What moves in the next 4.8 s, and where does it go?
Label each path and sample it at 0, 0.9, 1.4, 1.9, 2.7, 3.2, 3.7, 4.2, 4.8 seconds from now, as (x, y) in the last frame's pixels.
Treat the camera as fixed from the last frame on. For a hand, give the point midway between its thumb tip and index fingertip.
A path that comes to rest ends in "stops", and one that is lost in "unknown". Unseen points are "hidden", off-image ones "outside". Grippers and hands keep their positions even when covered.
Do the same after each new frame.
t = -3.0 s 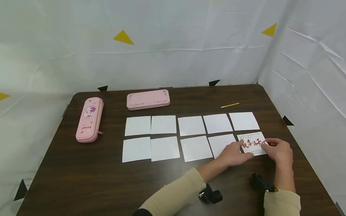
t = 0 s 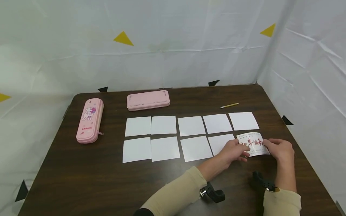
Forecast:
white card with red calligraphy: (252, 143) (254, 145) (257, 144) (259, 144) (261, 141) (265, 139) (261, 141) (258, 144) (257, 143)
left hand: (247, 145) (247, 145) (247, 147) (242, 142) (247, 139) (248, 139) (245, 142) (244, 146) (241, 150)

